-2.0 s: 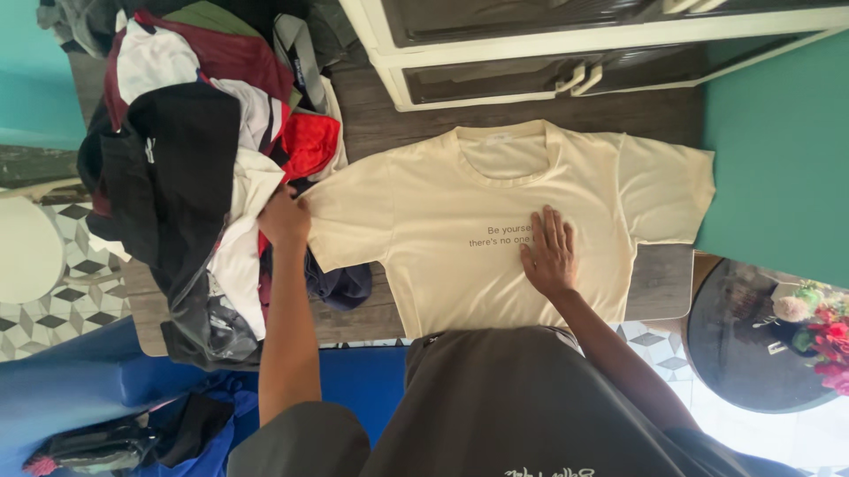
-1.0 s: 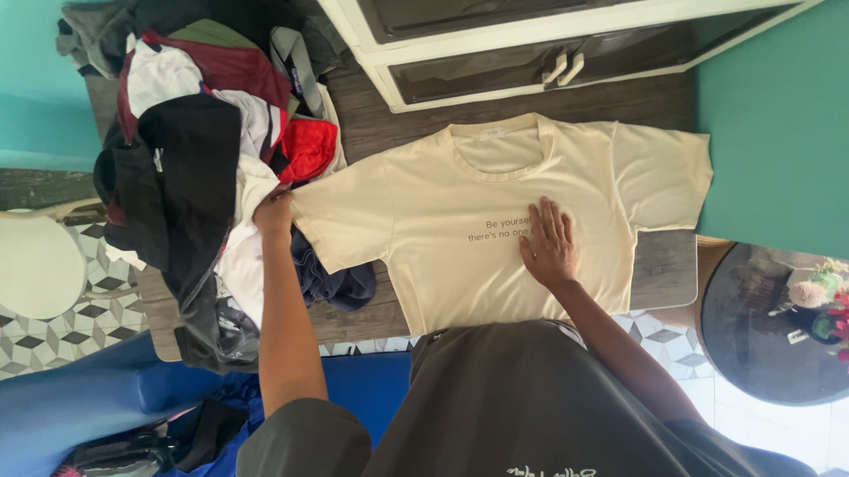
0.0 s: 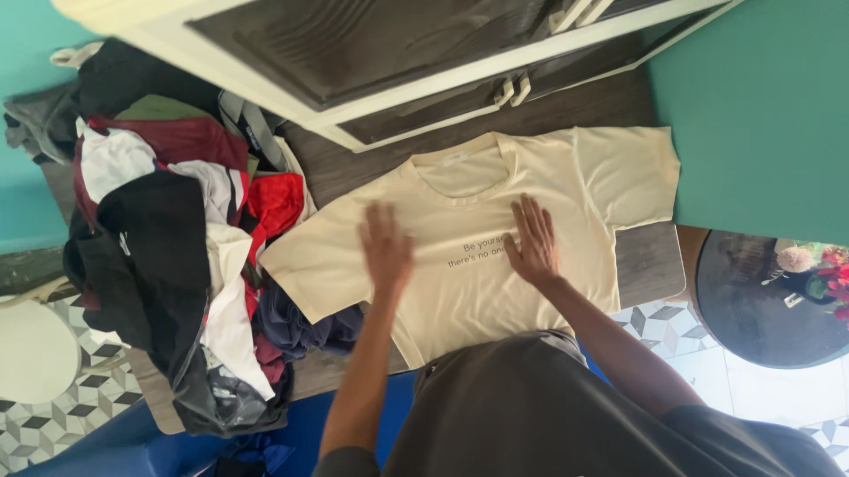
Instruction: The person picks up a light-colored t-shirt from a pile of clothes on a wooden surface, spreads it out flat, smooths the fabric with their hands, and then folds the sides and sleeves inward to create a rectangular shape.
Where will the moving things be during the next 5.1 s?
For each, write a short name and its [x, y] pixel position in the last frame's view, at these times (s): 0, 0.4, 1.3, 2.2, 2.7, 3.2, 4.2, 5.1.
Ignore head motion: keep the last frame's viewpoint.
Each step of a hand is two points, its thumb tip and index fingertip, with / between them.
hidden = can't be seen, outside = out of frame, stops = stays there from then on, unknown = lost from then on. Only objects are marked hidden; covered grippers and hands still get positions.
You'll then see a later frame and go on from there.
cream t-shirt with printed text: [478, 248] [478, 248] [483, 238] [483, 236] [483, 236] [483, 236] [483, 236] [476, 224]
left hand: [410, 234]/[389, 205] [418, 197]/[397, 169] [418, 191]/[397, 164] [434, 185]/[412, 157] [439, 252]/[418, 223] [469, 289]/[453, 262] [429, 318]/[406, 297] [436, 302]/[408, 288]
right hand: [508, 234]/[517, 200] [512, 168]/[520, 135] [512, 141]/[509, 138] [501, 150]/[506, 113] [528, 228]/[534, 193] [488, 283]/[490, 253] [571, 300]/[576, 271] [634, 191]/[622, 192]

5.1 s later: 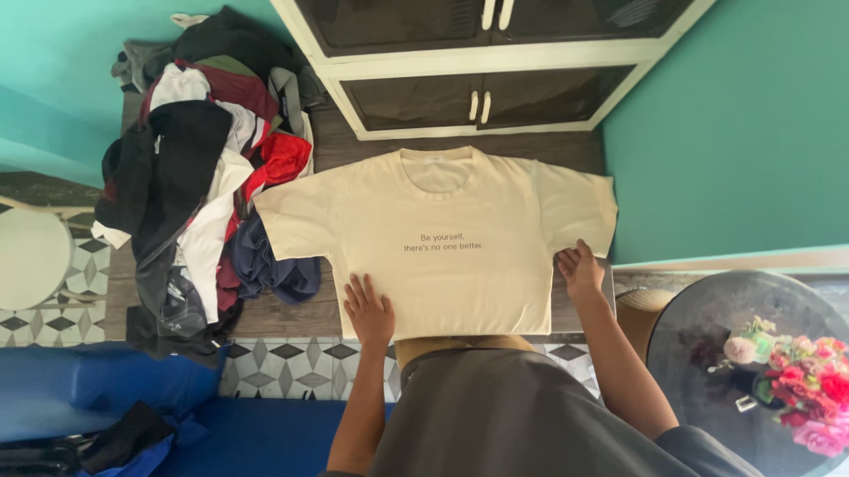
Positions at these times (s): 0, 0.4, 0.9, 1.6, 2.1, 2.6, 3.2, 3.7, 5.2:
cream t-shirt with printed text: [442, 241] [443, 245] [393, 251] [372, 262] [433, 295] [485, 301] [485, 233] [477, 215] [479, 227]
left hand: [384, 296]/[364, 274] [397, 295]/[370, 275] [457, 282]/[442, 260] [427, 288]/[414, 290] [478, 343]/[489, 338] [466, 351]/[475, 347] [332, 179]/[343, 174] [398, 240]/[401, 255] [473, 330]/[472, 324]
right hand: [580, 240]/[574, 244] [567, 236]/[569, 236] [449, 313]/[458, 312] [445, 316]/[438, 317] [474, 253]/[453, 275] [527, 259]/[514, 259] [627, 178]/[638, 166] [514, 281]/[511, 271] [482, 337]/[472, 326]

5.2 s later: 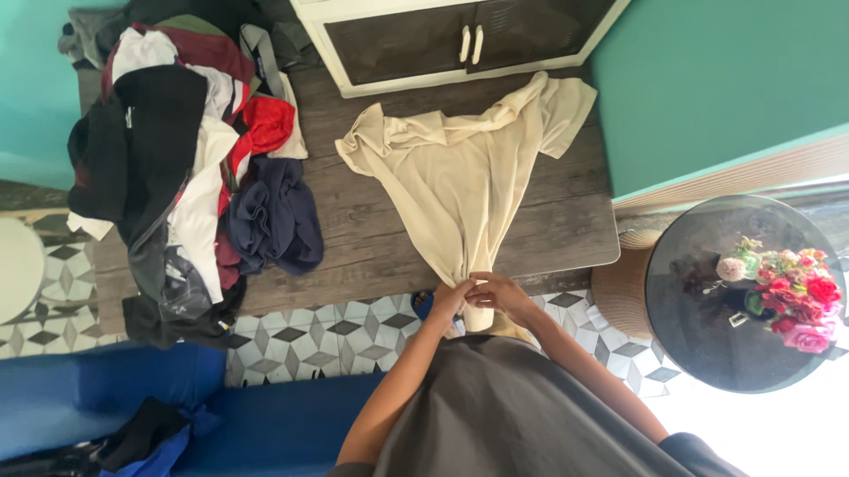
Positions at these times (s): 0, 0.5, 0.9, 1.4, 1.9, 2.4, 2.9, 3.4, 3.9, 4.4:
cream t-shirt with printed text: [464, 179] [459, 178] [461, 212] [453, 197] [447, 196] [452, 208] [451, 213] [446, 209] [425, 189] [440, 193]
left hand: [472, 281]/[469, 278] [454, 271]/[463, 269] [401, 292]/[403, 296] [402, 275]/[384, 243] [408, 271]/[399, 236] [407, 279]/[398, 252] [393, 249]/[385, 238] [362, 153]/[343, 126] [268, 113]/[262, 111] [380, 189]/[360, 160]
right hand: [482, 286]/[471, 278] [474, 278]/[462, 270] [532, 277]/[530, 275] [512, 275]/[524, 252] [497, 277]/[500, 248] [507, 252]/[510, 245] [491, 228]/[495, 233] [467, 167]/[457, 176] [441, 115]/[434, 114] [489, 185]/[488, 174]

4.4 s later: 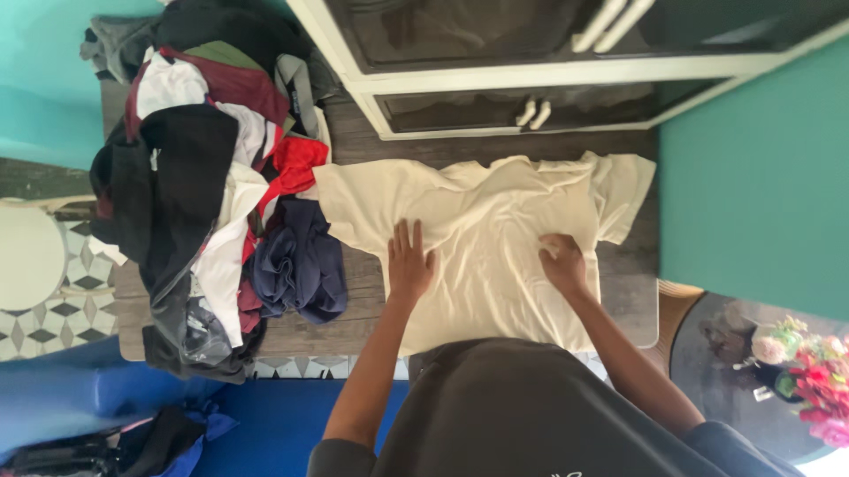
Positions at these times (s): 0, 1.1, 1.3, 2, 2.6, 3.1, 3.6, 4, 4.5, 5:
cream t-shirt with printed text: [488, 245] [489, 263] [484, 260] [493, 247] [493, 247] [465, 269] [465, 268] [488, 249] stops
left hand: [432, 249]/[414, 218] [441, 209]/[431, 180] [443, 191]/[437, 172] [432, 245]/[415, 213] [449, 276]/[427, 246] [393, 297]/[372, 268] [390, 292]/[369, 263] [413, 260]/[395, 235] [440, 193]/[421, 163] [472, 197]/[461, 166]
right hand: [544, 251]/[544, 239] [536, 207]/[543, 187] [530, 191]/[530, 186] [592, 227]/[600, 208] [601, 293]/[618, 276] [530, 334]/[535, 312] [591, 310]/[613, 292] [587, 248]/[617, 231] [602, 198]/[630, 177] [550, 187]/[563, 157]

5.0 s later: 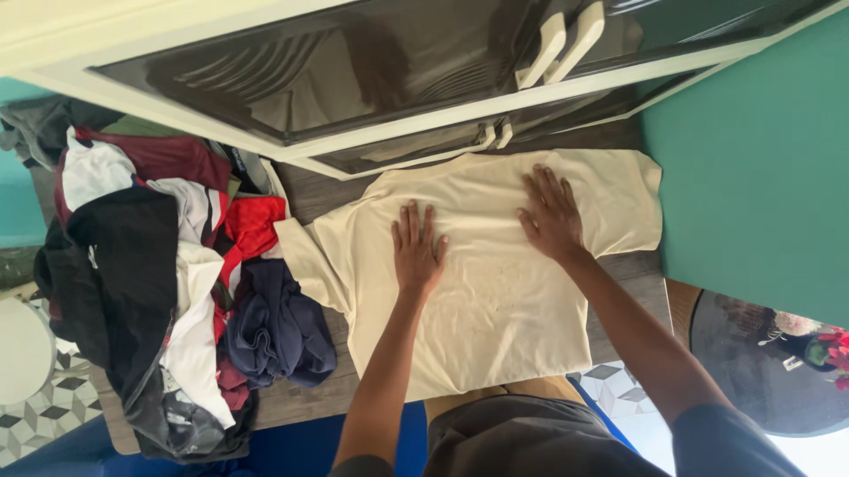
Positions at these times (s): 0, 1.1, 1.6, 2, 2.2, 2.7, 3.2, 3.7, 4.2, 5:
cream t-shirt with printed text: [478, 268] [478, 268] [482, 282] [476, 295] [472, 299] [469, 287] [460, 292] [459, 285] [443, 284] [457, 280]
left hand: [444, 237]/[426, 206] [448, 334]/[424, 309] [403, 376]/[372, 359] [379, 353]/[351, 342] [345, 323]/[313, 316] [331, 277]/[302, 276] [290, 293]/[290, 299] [289, 254]/[272, 258] [241, 269]/[226, 266] [379, 206]/[373, 200]
right hand: [525, 210]/[534, 176] [584, 317]/[603, 304] [592, 335]/[600, 323] [587, 337]/[605, 317] [521, 354]/[527, 330] [476, 363]/[478, 335] [472, 362]/[476, 333] [472, 358]/[477, 331] [468, 349]/[470, 328] [473, 330]/[477, 327]

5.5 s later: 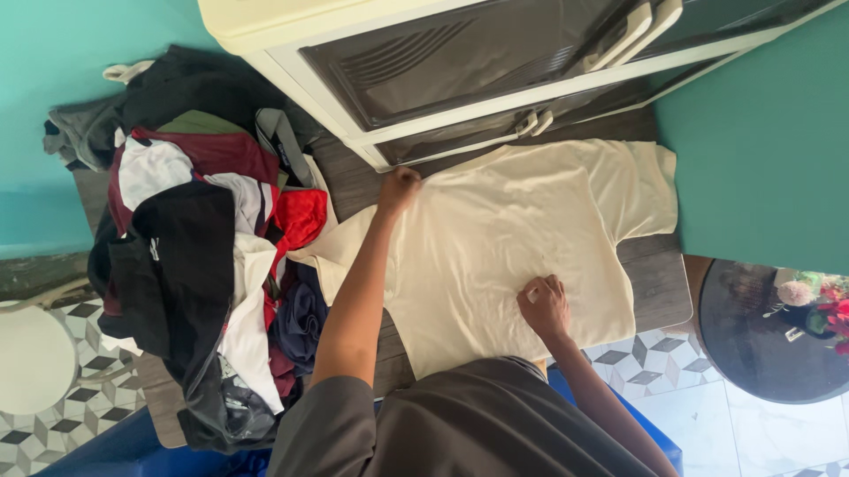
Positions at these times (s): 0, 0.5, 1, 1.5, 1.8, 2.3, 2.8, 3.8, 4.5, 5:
left hand: [418, 176]/[418, 177] [405, 243]/[392, 218] [440, 241]/[426, 209] [363, 266]/[355, 239] [333, 280]/[307, 257] [337, 287]/[325, 288] [323, 303]/[302, 298] [354, 284]/[330, 259] [426, 244]/[398, 222] [421, 231]/[394, 208]
right hand: [523, 294]/[527, 294] [524, 294]/[529, 294] [526, 297]/[530, 296] [529, 294]/[533, 294] [530, 293]/[534, 294] [530, 289]/[534, 289] [529, 286]/[533, 286] [530, 281]/[533, 281] [491, 252]/[494, 217] [565, 173]/[576, 138]

